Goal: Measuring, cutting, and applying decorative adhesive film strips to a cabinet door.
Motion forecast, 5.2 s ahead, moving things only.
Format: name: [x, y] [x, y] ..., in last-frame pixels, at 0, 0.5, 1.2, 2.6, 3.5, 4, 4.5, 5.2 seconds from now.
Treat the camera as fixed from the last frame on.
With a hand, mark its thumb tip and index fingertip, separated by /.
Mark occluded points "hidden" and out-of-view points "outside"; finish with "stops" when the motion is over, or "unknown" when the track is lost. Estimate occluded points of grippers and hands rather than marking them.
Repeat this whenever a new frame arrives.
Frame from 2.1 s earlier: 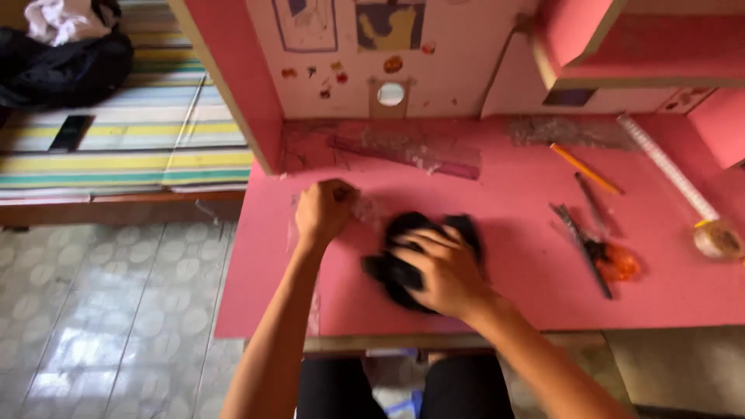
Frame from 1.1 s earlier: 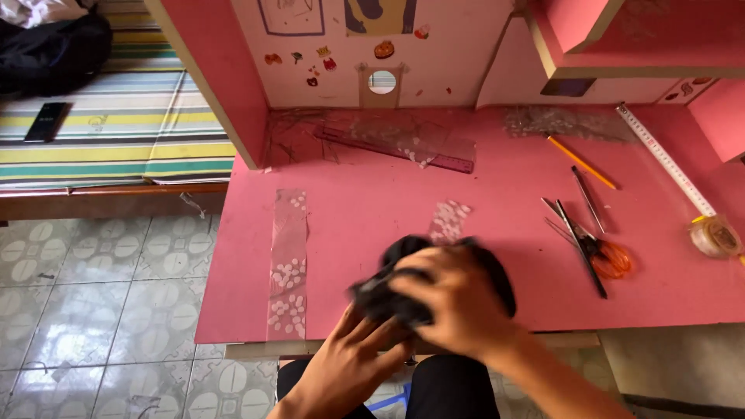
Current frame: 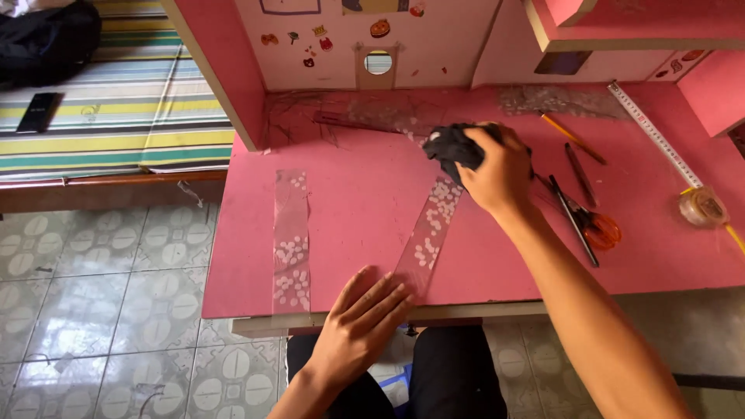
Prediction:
black cloth: [471, 155] [461, 183] [428, 318] [462, 207] [461, 200] [463, 202] [424, 206] [458, 218]
long floral film strip: [432, 230] [422, 251] [422, 189] [293, 227] [275, 227] stops
short clear film strip: hidden hidden hidden hidden [418, 109] [374, 176] [380, 180] [388, 185]
left hand: [393, 311]/[415, 298] [365, 337]/[387, 322] [358, 182]/[360, 186] [309, 297]/[307, 286] [426, 98]/[423, 100] [347, 158]/[352, 151] [369, 179]/[375, 175] [375, 176]/[375, 174]
right hand: [463, 160]/[462, 135] [441, 189]/[432, 166] [426, 328]/[399, 310] [462, 208]/[453, 179] [454, 198]/[450, 177] [462, 194]/[465, 169] [399, 220]/[390, 193] [445, 219]/[428, 187]

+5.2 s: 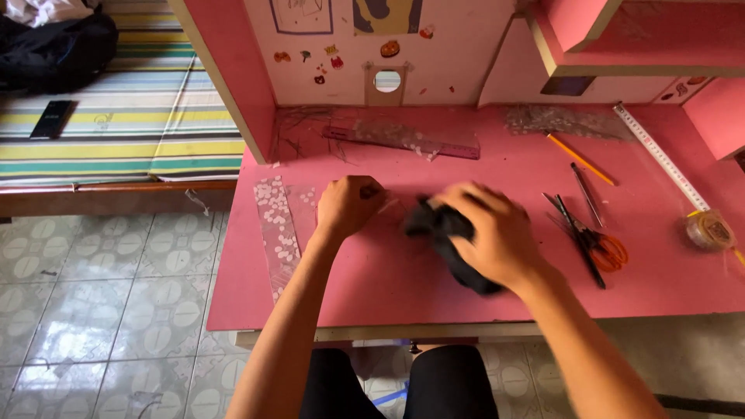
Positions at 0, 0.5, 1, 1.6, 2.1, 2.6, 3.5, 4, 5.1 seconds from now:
black cloth: [463, 242] [475, 294] [452, 239] [447, 224] [429, 217] [487, 307] [458, 232] [439, 230] [425, 248]
short clear film strip: [393, 206] [406, 220] [408, 234] [410, 254] [408, 310] [400, 231] [399, 226] [387, 226] hidden
left hand: [381, 197]/[381, 195] [399, 189]/[398, 183] [418, 300]/[425, 280] [418, 310]/[424, 279] [398, 360]/[412, 350] [368, 221]/[364, 211] [374, 225]/[364, 214] [376, 219]/[365, 210] [423, 321]/[421, 292]
right hand: [450, 243]/[434, 211] [456, 305]/[433, 277] [428, 243]/[404, 225] [413, 228]/[401, 215] [393, 235]/[379, 214] [495, 291]/[491, 259] [454, 251]/[443, 231] [429, 253]/[417, 235] [415, 264]/[395, 246]

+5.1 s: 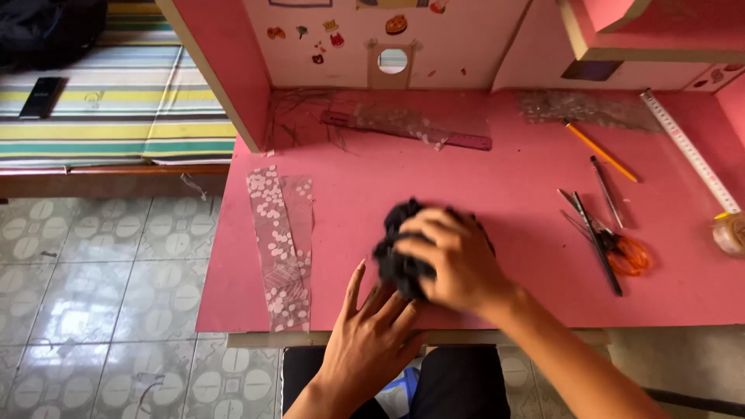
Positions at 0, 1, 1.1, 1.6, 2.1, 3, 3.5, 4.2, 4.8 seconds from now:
black cloth: [428, 249] [428, 213] [423, 241] [481, 247] [469, 229] [477, 211] [478, 213] [418, 232] [419, 233]
short clear film strip: hidden [414, 309] [406, 336] [408, 236] [370, 222] [273, 242] stops
short floral film strip: hidden [420, 129] [420, 129] [420, 129] [420, 129] [438, 128] [412, 90] hidden hidden
left hand: [423, 329]/[422, 298] [384, 360]/[403, 354] [353, 354]/[370, 348] [380, 244]/[373, 233] [332, 221]/[330, 201] [441, 134]/[440, 130] [394, 71]/[392, 72] [378, 199]/[381, 193] [369, 200]/[384, 195]
right hand: [417, 266]/[396, 246] [400, 234]/[397, 215] [393, 267]/[393, 245] [467, 262]/[470, 249] [458, 241]/[448, 214] [456, 218]/[453, 203] [456, 217]/[455, 204] [394, 247]/[389, 224] [407, 249]/[395, 224]

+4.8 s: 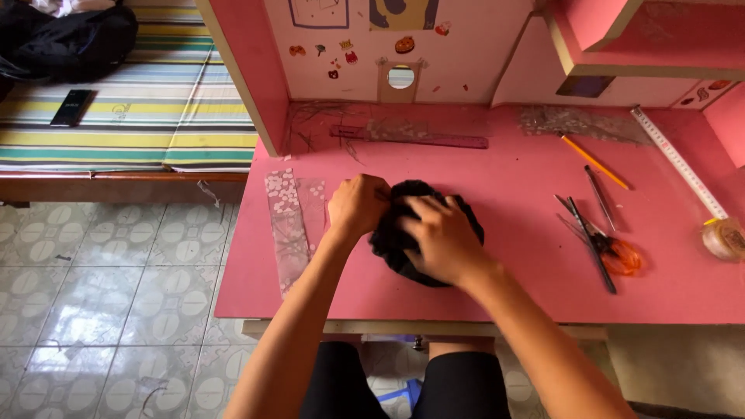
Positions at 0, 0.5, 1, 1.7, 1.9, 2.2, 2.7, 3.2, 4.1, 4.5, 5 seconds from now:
black cloth: [425, 233] [505, 274] [441, 187] [435, 177] [432, 179] [412, 205] [409, 260] [457, 245] [439, 228] [498, 283] [455, 188]
short floral film strip: hidden [424, 225] [417, 225] [413, 266] [413, 282] [415, 287] [393, 342] [411, 207] [426, 213] [433, 216] [430, 220]
left hand: [379, 203]/[392, 199] [422, 227]/[415, 220] [420, 285]/[421, 253] [434, 329]/[418, 306] [414, 327]/[423, 331] [407, 330]/[426, 323] [353, 309]/[352, 323] [393, 203]/[398, 202] [407, 181]/[406, 182] [432, 196]/[429, 192] [438, 288]/[434, 243]
right hand: [414, 247]/[403, 224] [519, 270]/[506, 240] [410, 187]/[410, 175] [407, 178]/[409, 164] [402, 183]/[404, 168] [384, 218]/[383, 203] [381, 293]/[378, 268] [450, 244]/[459, 213] [416, 252]/[414, 225] [502, 280]/[491, 244] [426, 197]/[427, 180]

